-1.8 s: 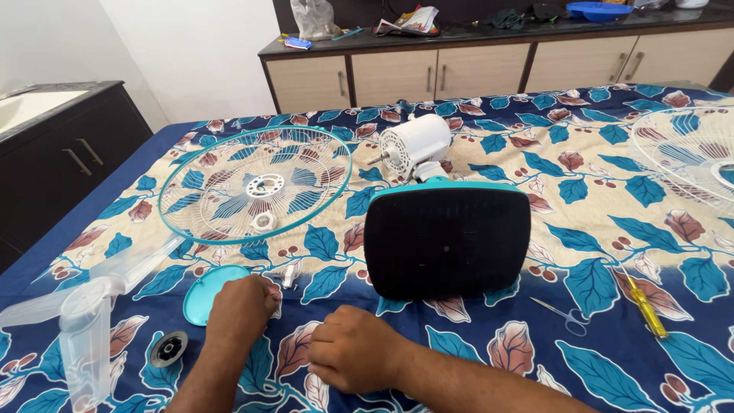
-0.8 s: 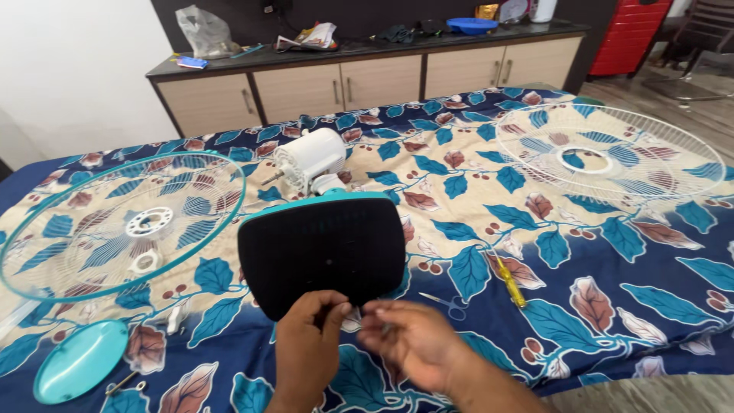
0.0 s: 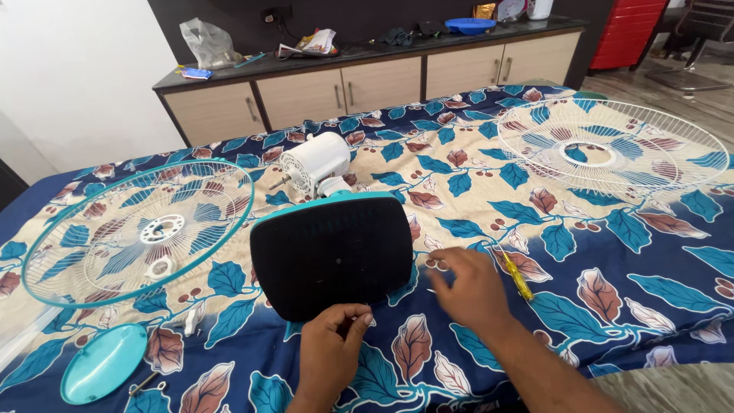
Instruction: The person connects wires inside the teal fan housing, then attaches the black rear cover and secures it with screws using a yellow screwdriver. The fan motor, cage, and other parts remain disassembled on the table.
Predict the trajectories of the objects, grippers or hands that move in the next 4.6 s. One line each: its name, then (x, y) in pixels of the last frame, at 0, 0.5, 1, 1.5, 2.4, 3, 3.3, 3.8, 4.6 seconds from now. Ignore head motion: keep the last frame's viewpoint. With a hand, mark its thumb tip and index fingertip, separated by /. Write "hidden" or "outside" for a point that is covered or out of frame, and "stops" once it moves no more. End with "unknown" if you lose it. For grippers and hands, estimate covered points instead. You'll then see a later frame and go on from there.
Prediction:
small metal screw: hidden (377, 310) (413, 273) (408, 280) (405, 276) hidden hidden hidden hidden
left hand: (368, 317)/(368, 312) (364, 310)/(364, 308) (326, 302)/(249, 270) (317, 290)/(280, 285) stops
right hand: (430, 274)/(430, 259) (382, 310)/(385, 306) (416, 273)/(418, 272) (411, 283)/(412, 280) (404, 277)/(408, 275) (406, 274)/(405, 249) (405, 277)/(399, 255) (405, 273)/(397, 249) (487, 266)/(509, 246)

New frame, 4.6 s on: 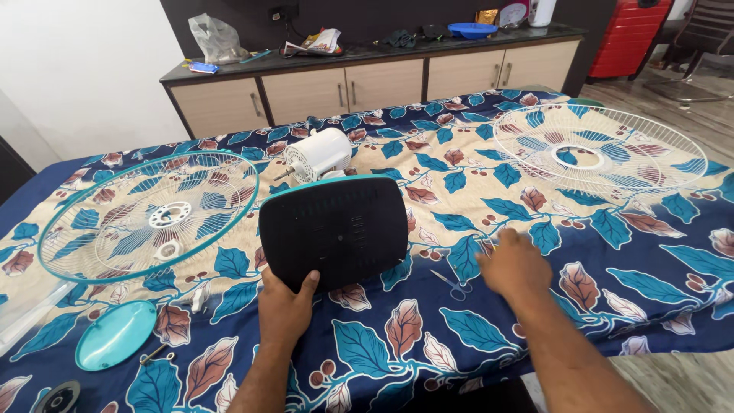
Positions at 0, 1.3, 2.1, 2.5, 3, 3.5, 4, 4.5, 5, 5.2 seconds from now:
yellow screwdriver: hidden (437, 286) (428, 284) (428, 283) stops
right hand: (478, 256)/(500, 237) (431, 290)/(432, 282) (421, 282)/(432, 289) (422, 288)/(430, 287) (422, 284)/(431, 285) (419, 280)/(424, 285) (416, 284)/(416, 286) (425, 270)/(416, 287) (421, 267)/(415, 285) (411, 286)/(414, 280)

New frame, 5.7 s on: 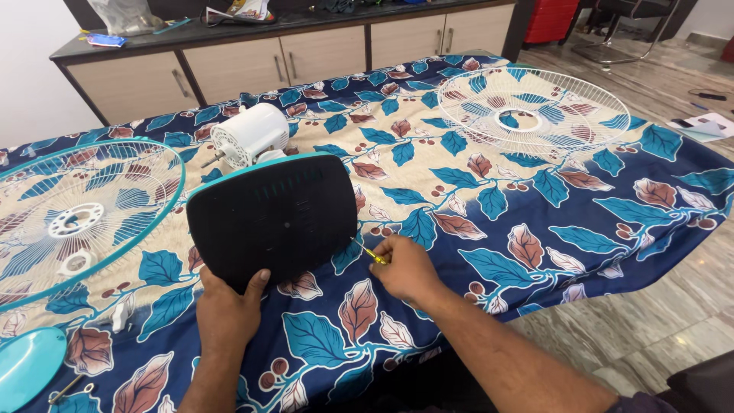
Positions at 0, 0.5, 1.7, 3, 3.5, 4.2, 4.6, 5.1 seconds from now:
yellow screwdriver: (377, 258) (376, 251) (376, 248) (372, 242) (384, 248) (368, 237) (391, 221) (446, 221)
small metal screw: (352, 237) (360, 234) (364, 233) (359, 232) (359, 233) (355, 232) (377, 215) (377, 215)
left hand: (268, 271)/(217, 269) (272, 269)/(223, 268) (272, 269)/(223, 271) (273, 269)/(224, 263) (272, 270)/(227, 263) (267, 271)/(225, 262) (270, 271)/(230, 266) (259, 258)/(233, 249)
right hand: (368, 266)/(377, 257) (371, 258)/(377, 260) (371, 252)/(373, 257) (374, 255)/(377, 249) (372, 236)/(373, 248) (366, 245)/(372, 248) (396, 224)/(395, 226) (433, 229)/(437, 221)

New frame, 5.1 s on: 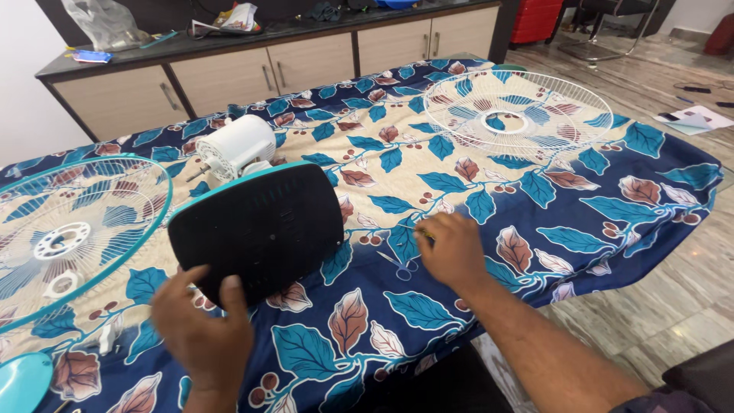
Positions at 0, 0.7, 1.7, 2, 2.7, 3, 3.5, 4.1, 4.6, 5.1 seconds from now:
teal fan body with black base cover: (260, 223) (260, 223) (260, 223) (260, 223) (297, 213) stops
small metal screw: hidden hidden (339, 276) (342, 273) (348, 265) (318, 282) (291, 295) hidden hidden hidden
left hand: (236, 278)/(208, 271) (383, 239)/(380, 237) (340, 275)/(328, 260) (253, 270)/(222, 263) (267, 287)/(256, 259) (283, 302)/(261, 263) (285, 305)/(259, 265) (286, 305)/(257, 267) (290, 303)/(257, 267) (292, 299)/(255, 269)
right hand: (415, 238)/(419, 231) (412, 242)/(416, 238) (343, 280)/(341, 275) (351, 266)/(352, 262) (351, 266)/(352, 262) (327, 287)/(324, 279) (298, 296)/(298, 291) (292, 296)/(301, 291) (291, 296)/(306, 292) (294, 294)/(308, 291)

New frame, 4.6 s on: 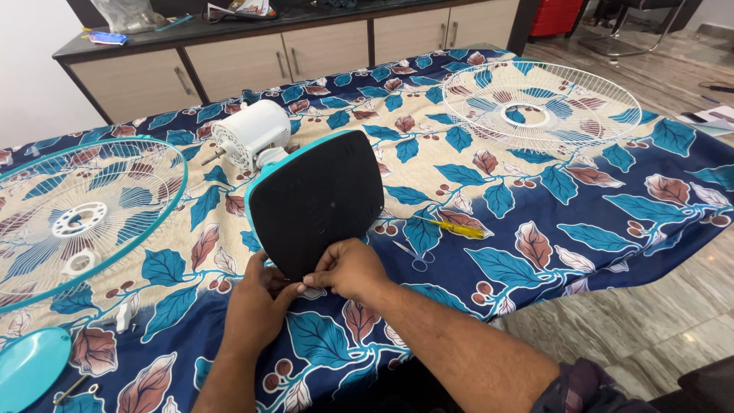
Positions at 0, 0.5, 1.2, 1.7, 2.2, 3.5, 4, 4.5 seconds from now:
yellow screwdriver: (456, 228) (456, 228) (447, 223) (355, 283) (349, 290) (339, 283) (345, 290) (343, 292)
right hand: (305, 280)/(320, 278) (308, 279)/(322, 276) (455, 231)/(461, 213) (360, 291)/(361, 276) (353, 300)/(346, 282) (344, 300)/(345, 284) stops

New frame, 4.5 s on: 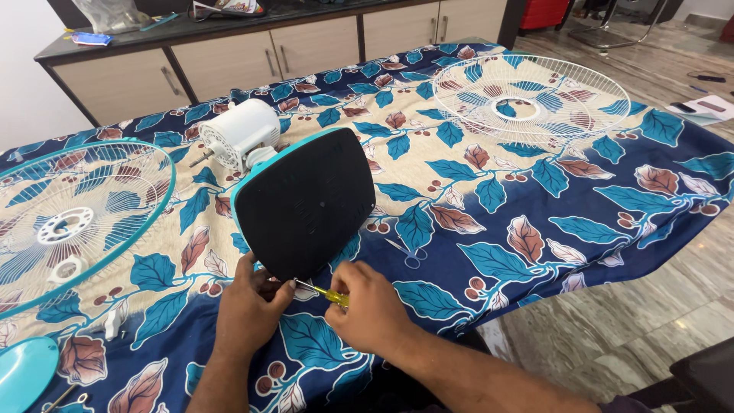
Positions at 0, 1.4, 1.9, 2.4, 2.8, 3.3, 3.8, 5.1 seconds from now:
right hand: (332, 301)/(337, 288) (323, 297)/(337, 299) (322, 296)/(333, 290) (328, 300)/(330, 290) (323, 289)/(323, 295) (323, 297)/(335, 298) (329, 301)/(327, 294) (314, 305)/(322, 293)

